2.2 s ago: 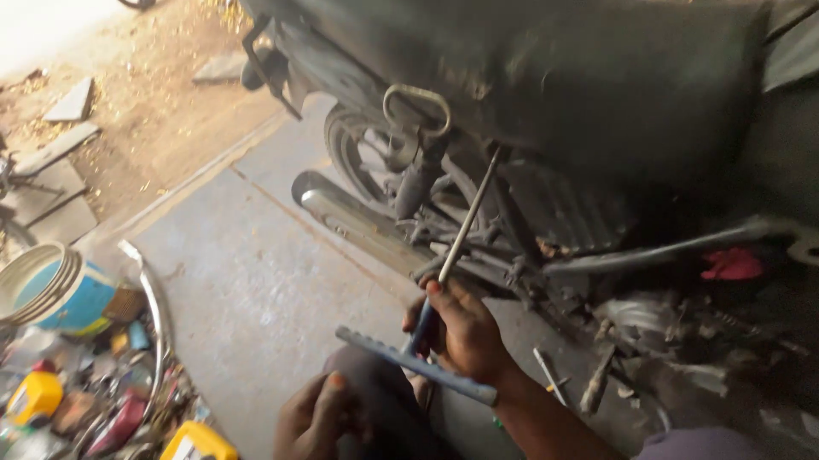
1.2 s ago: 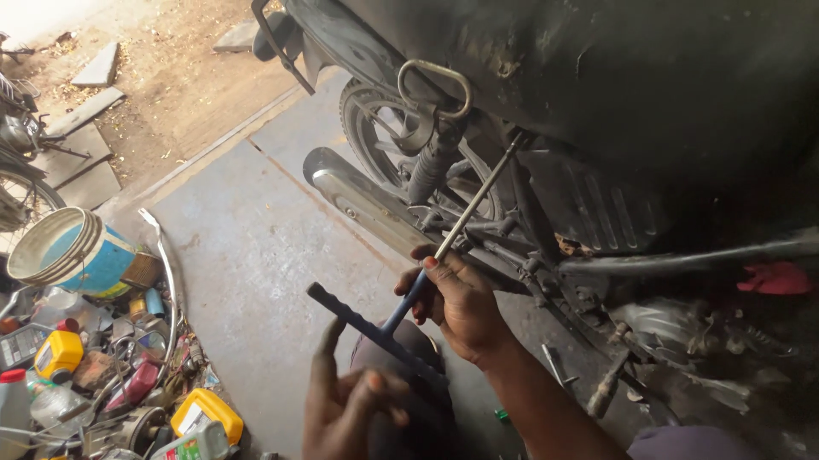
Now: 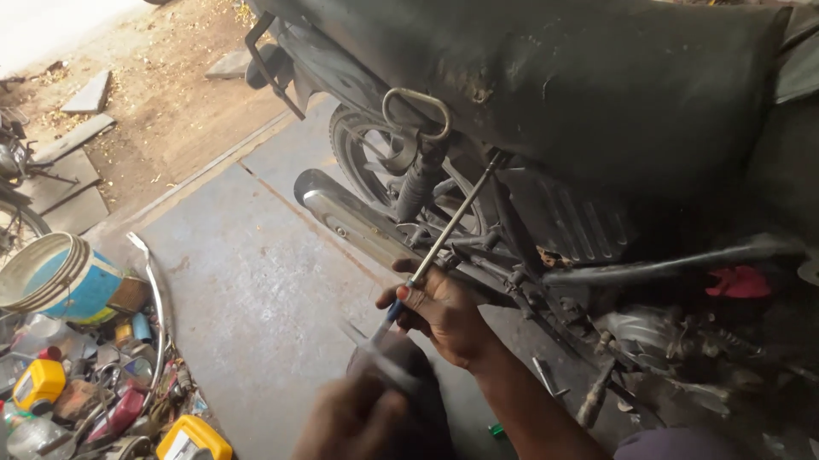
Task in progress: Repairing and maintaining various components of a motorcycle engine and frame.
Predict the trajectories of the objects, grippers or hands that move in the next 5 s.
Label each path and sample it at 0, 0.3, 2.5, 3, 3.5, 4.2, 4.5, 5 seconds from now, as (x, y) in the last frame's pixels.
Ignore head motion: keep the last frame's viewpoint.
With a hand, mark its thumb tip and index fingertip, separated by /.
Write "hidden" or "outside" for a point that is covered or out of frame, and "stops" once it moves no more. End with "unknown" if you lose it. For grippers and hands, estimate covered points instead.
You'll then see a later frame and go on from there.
T-handle socket wrench with blue grip: (417, 276) (420, 280) (425, 247) (404, 216) (425, 276) (432, 272) (430, 266) (416, 285)
right hand: (406, 291)/(396, 271) (408, 284)/(397, 269) (409, 275)/(404, 250) (411, 267)/(409, 244) (417, 287)/(407, 267) (417, 289)/(408, 271) (419, 286)/(408, 267) (401, 305)/(393, 298)

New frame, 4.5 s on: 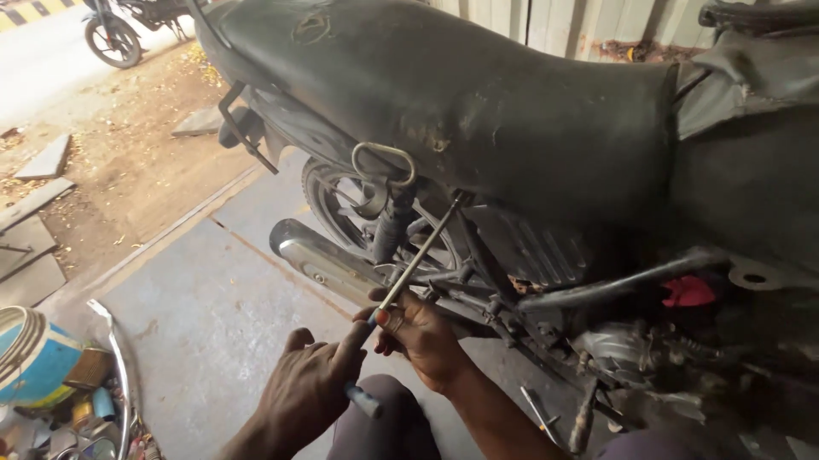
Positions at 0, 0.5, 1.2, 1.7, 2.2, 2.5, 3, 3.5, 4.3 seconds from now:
T-handle socket wrench with blue grip: (392, 295) (380, 315) (385, 304) (385, 302) (382, 291) (394, 281) (400, 284) (407, 284) (380, 327)
left hand: (358, 370)/(368, 313) (349, 393)/(347, 349) (342, 358)/(369, 343) (334, 361)/(361, 352) (351, 363)/(354, 317) (305, 408)/(311, 398) (333, 363)/(347, 334) (345, 375)/(354, 352) (282, 375)/(289, 365)
right hand: (382, 314)/(372, 298) (367, 334)/(360, 329) (372, 312)/(368, 307) (370, 305)/(364, 302) (384, 298)/(373, 297) (389, 289)/(382, 295) (394, 288)/(382, 296) (398, 287)/(387, 297) (370, 336)/(364, 338)

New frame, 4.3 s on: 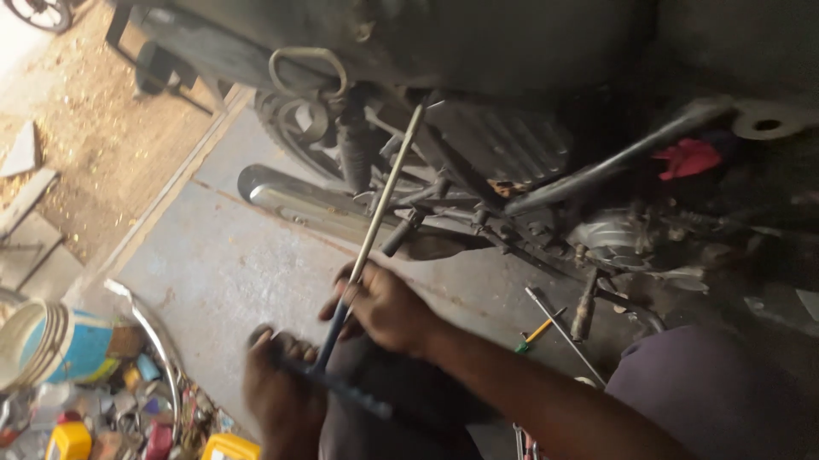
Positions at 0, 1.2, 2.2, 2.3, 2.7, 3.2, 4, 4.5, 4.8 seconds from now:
T-handle socket wrench with blue grip: (356, 271) (546, 279) (574, 264) (574, 266) (568, 270) (518, 330) (497, 306) (496, 309) (499, 302)
left hand: (264, 342)/(271, 331) (516, 387)/(510, 327) (556, 384)/(511, 295) (555, 383)/(513, 286) (557, 409)/(535, 297) (506, 260)/(498, 244) (514, 210)/(507, 180) (508, 206)/(500, 179) (515, 204)/(515, 184)
right hand: (343, 284)/(338, 287) (532, 289)/(506, 267) (570, 265)/(524, 255) (570, 264)/(526, 254) (556, 276)/(518, 266) (504, 346)/(496, 339) (483, 362)/(497, 357) (482, 369)/(489, 347) (484, 360)/(491, 343)

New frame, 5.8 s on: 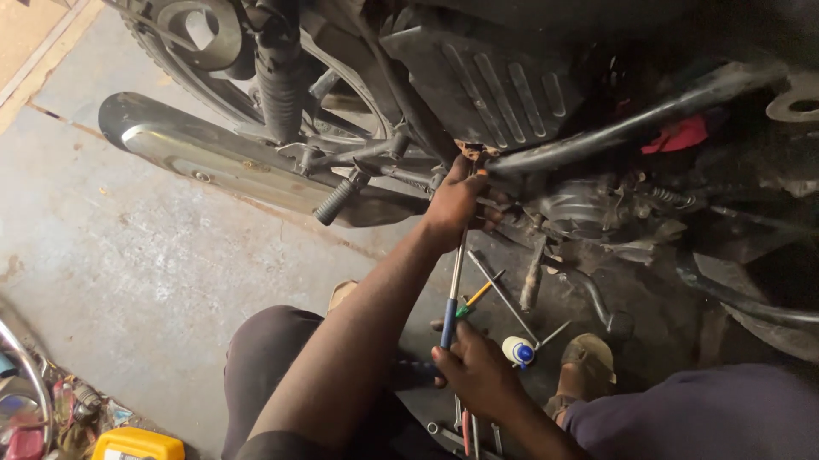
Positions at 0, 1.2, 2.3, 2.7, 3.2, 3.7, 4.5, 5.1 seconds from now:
left hand: (483, 173)/(485, 154) (472, 245)/(467, 260) (452, 382)/(453, 337) (430, 373)/(427, 304) (435, 365)/(432, 307) (407, 386)/(420, 323) (435, 318)/(444, 315) (512, 360)/(513, 346)
right hand: (435, 351)/(437, 328) (440, 306)/(425, 334) (439, 377)/(447, 331) (463, 396)/(454, 312) (443, 361)/(458, 327) (422, 359)/(440, 346) (426, 330)/(413, 346) (473, 330)/(425, 326)

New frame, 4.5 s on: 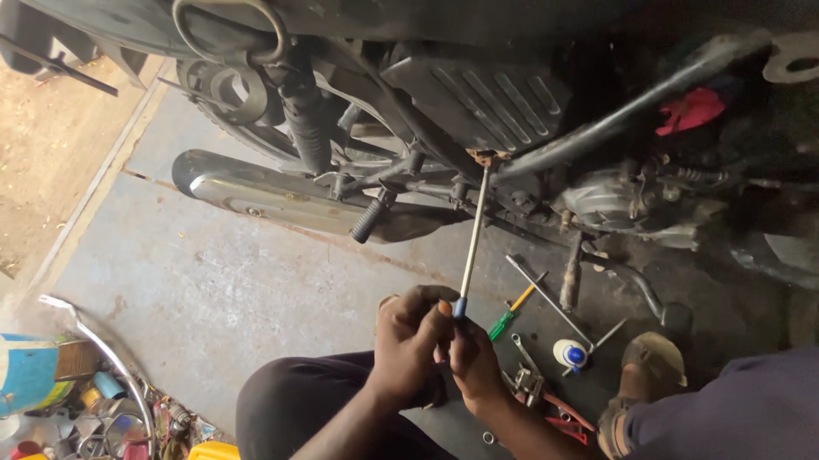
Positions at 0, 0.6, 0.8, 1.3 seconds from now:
left hand: (445, 304)/(455, 302) (516, 335)/(518, 322) (443, 336)/(439, 295) (472, 384)/(468, 337)
right hand: (449, 322)/(439, 338) (495, 320)/(449, 320) (464, 310)/(444, 330) (451, 339)/(456, 346)

